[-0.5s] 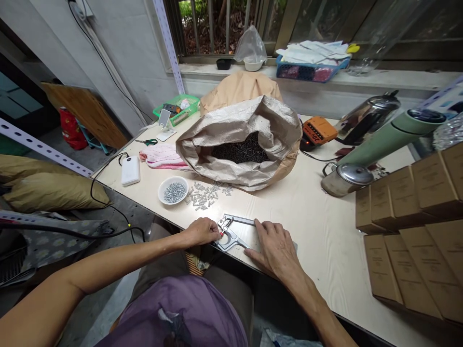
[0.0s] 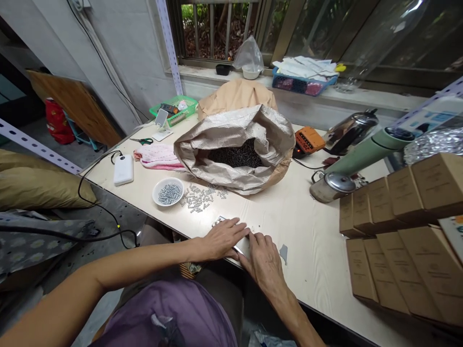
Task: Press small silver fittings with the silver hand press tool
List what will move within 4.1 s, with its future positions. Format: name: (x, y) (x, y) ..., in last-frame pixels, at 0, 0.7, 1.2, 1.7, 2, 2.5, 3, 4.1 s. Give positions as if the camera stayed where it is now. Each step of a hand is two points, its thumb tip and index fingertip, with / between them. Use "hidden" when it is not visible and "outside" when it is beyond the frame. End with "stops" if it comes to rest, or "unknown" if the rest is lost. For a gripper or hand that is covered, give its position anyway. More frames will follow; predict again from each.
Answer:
silver hand press tool: (237, 242) (238, 234) (236, 232) (217, 227) (234, 216) (229, 222) (224, 228) (220, 224)
left hand: (237, 256)/(246, 233) (235, 241)/(234, 229) (235, 238)/(234, 230) (194, 206)/(198, 204) (199, 227)/(201, 231) (178, 182)/(180, 187) (177, 187)/(176, 192) (208, 225)/(210, 226)
right hand: (243, 248)/(246, 231) (246, 240)/(245, 229) (249, 236)/(243, 232) (230, 231)/(231, 234) (243, 227)/(244, 226) unknown

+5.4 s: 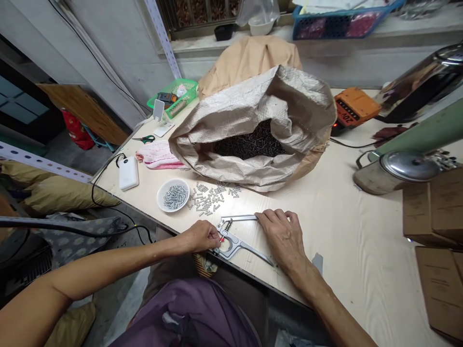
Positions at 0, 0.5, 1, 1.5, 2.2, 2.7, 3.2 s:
silver hand press tool: (234, 240) (233, 236) (232, 235) (233, 236) (246, 241) (248, 243) (245, 235)
left hand: (220, 244)/(215, 247) (220, 244)/(211, 247) (218, 244)/(211, 246) (218, 243)/(214, 247) (241, 254)/(256, 224) (245, 252)/(246, 239) (249, 247)/(252, 227)
right hand: (268, 219)/(257, 218) (258, 205)/(254, 210) (256, 205)/(253, 207) (248, 240)/(248, 208) (250, 254)/(251, 225) (261, 247)/(257, 242) (259, 244)/(256, 229)

